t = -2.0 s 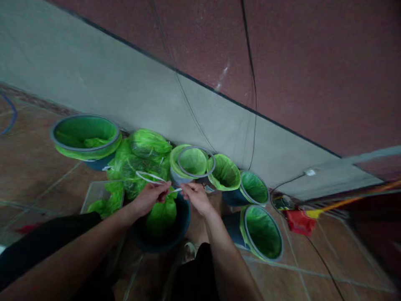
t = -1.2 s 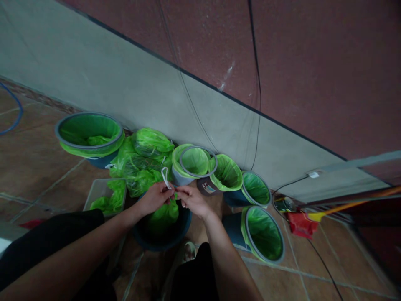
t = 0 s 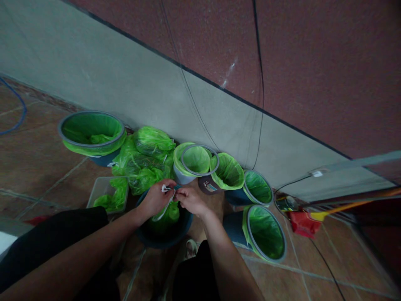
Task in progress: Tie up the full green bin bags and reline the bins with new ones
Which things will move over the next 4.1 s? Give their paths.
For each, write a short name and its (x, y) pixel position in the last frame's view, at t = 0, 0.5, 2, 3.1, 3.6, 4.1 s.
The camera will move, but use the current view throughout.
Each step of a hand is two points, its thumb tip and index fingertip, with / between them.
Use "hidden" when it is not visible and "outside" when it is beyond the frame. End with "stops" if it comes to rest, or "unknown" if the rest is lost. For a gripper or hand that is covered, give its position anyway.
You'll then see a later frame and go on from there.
full green bin bag with white drawstring: (166, 217) (165, 217) (166, 216) (172, 200) (170, 176) (144, 148)
left hand: (173, 191)/(177, 190) (176, 191)/(176, 194) (164, 198)/(169, 175) (158, 173)/(155, 174) (144, 161)/(151, 169) (136, 158)/(133, 149)
right hand: (176, 197)/(174, 203) (176, 193)/(173, 196) (169, 200)/(167, 198) (188, 182)/(186, 183) unknown

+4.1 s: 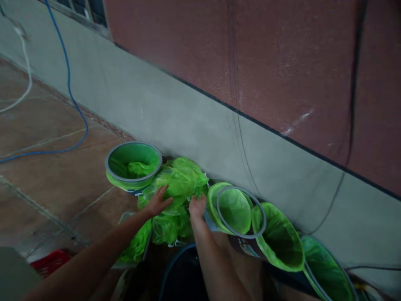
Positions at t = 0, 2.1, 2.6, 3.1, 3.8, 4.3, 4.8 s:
empty green bin bag: (139, 240) (161, 200) (193, 230) hidden hidden hidden hidden
left hand: (171, 197)/(168, 184) (137, 204)/(145, 206) unknown
right hand: (191, 188)/(193, 183) (181, 199)/(177, 196) (275, 251)/(275, 256) outside/(264, 270) outside outside outside

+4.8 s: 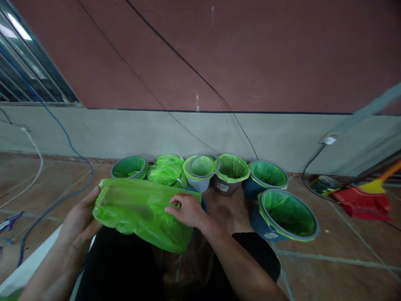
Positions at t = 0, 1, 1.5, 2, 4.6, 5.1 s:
empty green bin bag: (147, 212) (138, 205) (141, 205) (154, 193) (182, 219) (155, 215)
right hand: (166, 208)/(169, 207) (159, 211)/(161, 206) (166, 204)/(166, 206) (216, 169)/(215, 172) (149, 277)/(149, 261) (174, 210)/(171, 190)

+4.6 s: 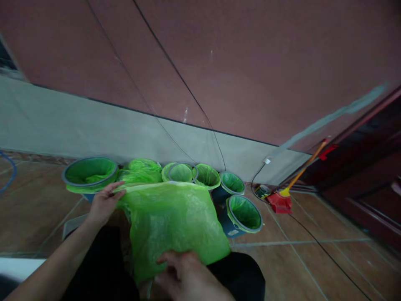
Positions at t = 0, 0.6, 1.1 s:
empty green bin bag: (174, 226) (154, 224) (163, 229)
left hand: (130, 192)/(125, 184) (117, 207)/(118, 193) (101, 209)/(105, 197)
right hand: (158, 284)/(153, 271) (170, 218)/(163, 198) (209, 206)/(209, 208)

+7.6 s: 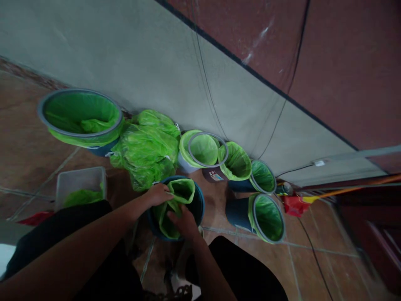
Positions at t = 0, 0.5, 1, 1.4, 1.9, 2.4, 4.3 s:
left hand: (173, 196)/(170, 199) (156, 190)/(155, 192) (159, 193)/(164, 182) (175, 183)/(176, 185) (172, 181)/(171, 170) (161, 172)/(159, 176) (187, 177)/(187, 172)

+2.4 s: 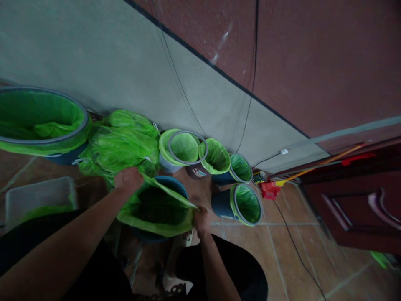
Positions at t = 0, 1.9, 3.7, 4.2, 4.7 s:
empty green bin bag: (158, 208) (160, 206) (161, 207) (155, 206) (168, 199)
dark blue round bin: (158, 213) (158, 213) (158, 213) (158, 213) (170, 202)
left hand: (140, 175)/(138, 179) (168, 177)/(169, 173) (179, 175)/(176, 176) (164, 177)/(165, 174) (149, 196)/(137, 188)

